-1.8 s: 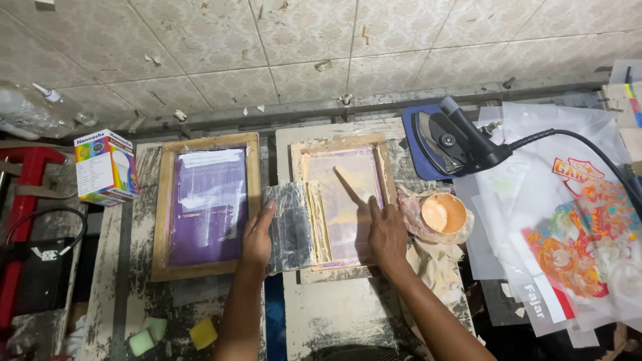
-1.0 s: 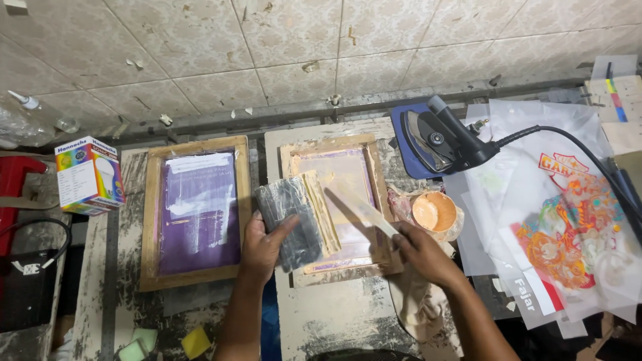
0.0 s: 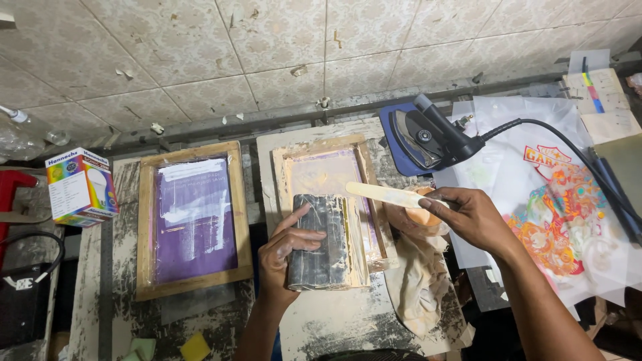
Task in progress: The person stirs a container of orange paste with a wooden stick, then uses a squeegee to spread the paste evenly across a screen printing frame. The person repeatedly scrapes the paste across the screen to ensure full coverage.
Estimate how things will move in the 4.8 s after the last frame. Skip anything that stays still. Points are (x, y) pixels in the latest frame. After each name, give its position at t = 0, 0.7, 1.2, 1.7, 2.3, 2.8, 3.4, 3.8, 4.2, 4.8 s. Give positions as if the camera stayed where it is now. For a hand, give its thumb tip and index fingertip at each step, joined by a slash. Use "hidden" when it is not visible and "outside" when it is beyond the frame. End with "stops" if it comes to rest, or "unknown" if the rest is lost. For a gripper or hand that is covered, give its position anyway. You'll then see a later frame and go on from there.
black paint-stained squeegee: (327, 242) (326, 243) (324, 243) (319, 238) (314, 237) (286, 229) (278, 234) (282, 231) (290, 232) (293, 229)
flat wooden stirring stick: (394, 197) (394, 198) (393, 204) (393, 222) (398, 251) (394, 221) (346, 205) (346, 212) (365, 231) (456, 213)
left hand: (282, 253)/(316, 249) (289, 244)/(316, 250) (288, 247)/(315, 249) (283, 245)/(299, 238) (279, 236)/(306, 242) (284, 249)/(276, 242) (283, 244)/(273, 245) (282, 245)/(274, 244) (278, 280)/(243, 239) (299, 241)/(287, 229)
right hand: (425, 202)/(417, 206) (424, 204)/(417, 209) (424, 209)/(416, 213) (425, 226)/(420, 236) (433, 254)/(417, 253) (423, 230)/(415, 231) (362, 233)/(358, 208) (364, 245)/(356, 222) (392, 258)/(377, 242) (491, 251)/(483, 233)

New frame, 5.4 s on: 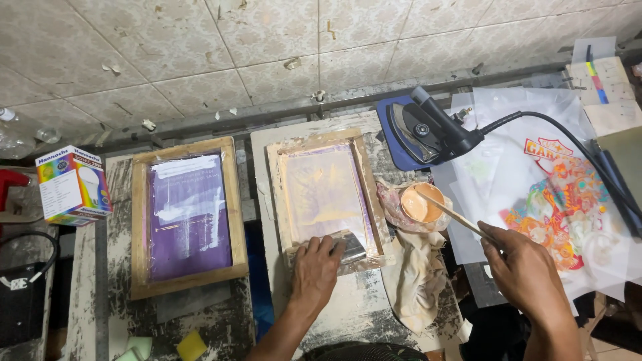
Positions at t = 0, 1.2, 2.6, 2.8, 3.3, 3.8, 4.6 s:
flat wooden stirring stick: (455, 216) (442, 219) (460, 235) (465, 236) (463, 240) (455, 241) (447, 237)
cup of orange paste: (422, 203) (425, 199) (428, 204) (430, 204) (428, 211) (430, 215) (431, 219)
left hand: (327, 257)/(340, 241) (416, 238)/(395, 180) (419, 225)/(414, 191) (425, 228)/(415, 190) (425, 240)/(412, 196) (423, 239)/(419, 200) (398, 237)/(424, 203)
right hand: (486, 246)/(482, 227) (452, 238)/(449, 224) (474, 263)/(473, 247) (477, 262)/(476, 249) (475, 263)/(475, 251) (461, 259)/(458, 249) (450, 253)/(451, 246)

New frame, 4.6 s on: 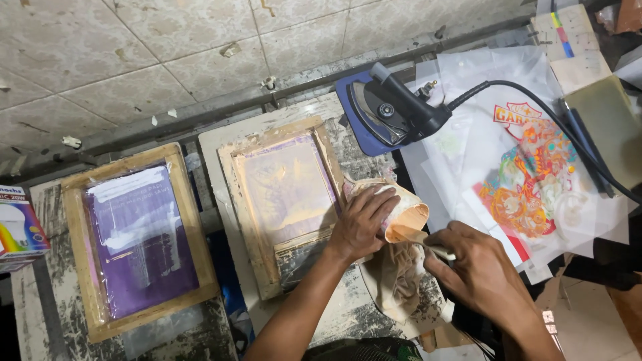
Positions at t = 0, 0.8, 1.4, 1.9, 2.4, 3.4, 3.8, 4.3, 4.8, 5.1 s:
flat wooden stirring stick: (421, 239) (421, 235) (407, 245) (389, 250) (387, 250) (395, 220) (399, 214) (400, 209) (402, 204) (408, 199)
cup of orange paste: (403, 219) (397, 212) (400, 212) (401, 212) (401, 211) (394, 198) (390, 192) (390, 189) stops
left hand: (373, 233)/(397, 197) (393, 239)/(384, 190) (386, 230)/(388, 191) (370, 213)/(386, 193) (369, 202)/(385, 193) (381, 214)/(372, 181) (393, 216)/(365, 175) (387, 213)/(366, 175) stops
right hand: (426, 257)/(427, 247) (428, 259)/(423, 242) (410, 264)/(409, 245) (385, 263)/(393, 251) (379, 263)/(381, 239) (390, 252)/(395, 243) (394, 245)/(396, 225) (401, 228)/(399, 219) (416, 221)/(409, 213) (422, 211)/(417, 203)

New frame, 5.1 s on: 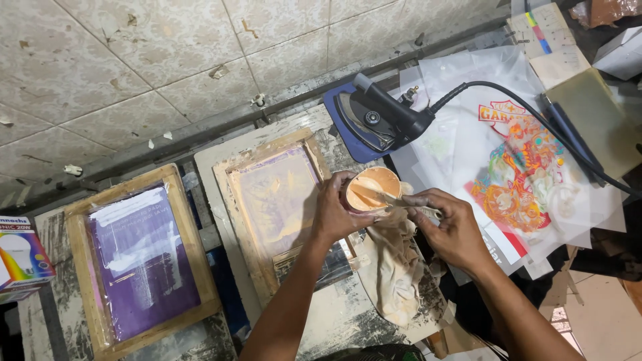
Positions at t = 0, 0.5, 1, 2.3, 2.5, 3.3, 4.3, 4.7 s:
flat wooden stirring stick: (394, 202) (397, 199) (402, 201) (479, 180) (478, 190) (444, 198) (303, 209) (297, 208)
cup of orange paste: (373, 190) (374, 196) (384, 216) (375, 187) (381, 194) (380, 201) stops
left hand: (375, 217)/(353, 178) (365, 222)/(352, 182) (383, 237)/(377, 190) (381, 212)/(355, 179) (388, 221)/(358, 180) (337, 232)/(302, 192) (259, 278)/(250, 262) (259, 276)/(250, 261)
right hand: (409, 211)/(403, 204) (414, 203)/(407, 200) (418, 203)/(405, 203) (524, 189)/(523, 174) (521, 199)/(520, 185) (475, 224)/(474, 203) (326, 230)/(315, 211) (331, 232)/(311, 210)

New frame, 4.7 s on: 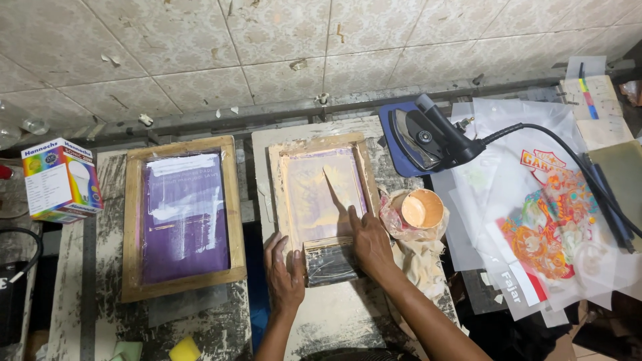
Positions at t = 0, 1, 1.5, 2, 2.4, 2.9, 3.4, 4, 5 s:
flat wooden stirring stick: (339, 201) (367, 223) (488, 243) (445, 227) (437, 232) (426, 224) (425, 226) (433, 228) (434, 229)
left hand: (294, 253)/(287, 238) (298, 253)/(291, 238) (376, 247)/(355, 202) (411, 243)/(409, 191) (418, 239)/(413, 193) (417, 236)/(406, 198) (420, 235)/(406, 195) stops
right hand: (365, 231)/(352, 205) (388, 246)/(373, 231) (508, 277)/(505, 253) (456, 240)/(450, 228) (438, 248)/(438, 238) (426, 247)/(428, 233) (422, 255)/(431, 236) (431, 261)/(439, 241) (434, 255)/(439, 239)

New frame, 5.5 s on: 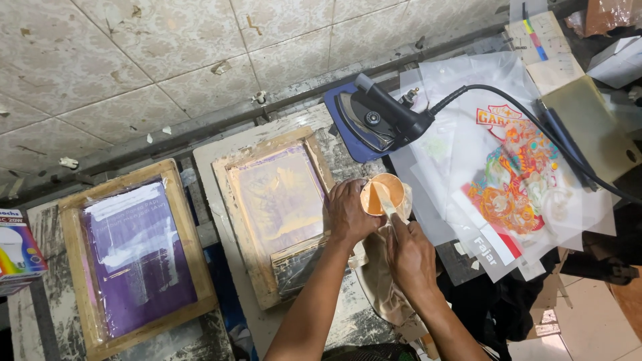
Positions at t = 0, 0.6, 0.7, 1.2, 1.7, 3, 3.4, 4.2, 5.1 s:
flat wooden stirring stick: (389, 211) (392, 209) (393, 209) (399, 208) (392, 213) (394, 211) (402, 212) (387, 208) (394, 207)
right hand: (391, 237)/(392, 221) (397, 242)/(400, 220) (393, 242)/(400, 220) (400, 244)/(406, 222) (394, 237)/(396, 218) (389, 242)/(398, 220) (403, 250)/(408, 226) (383, 231)/(388, 216) (389, 238)/(399, 216)

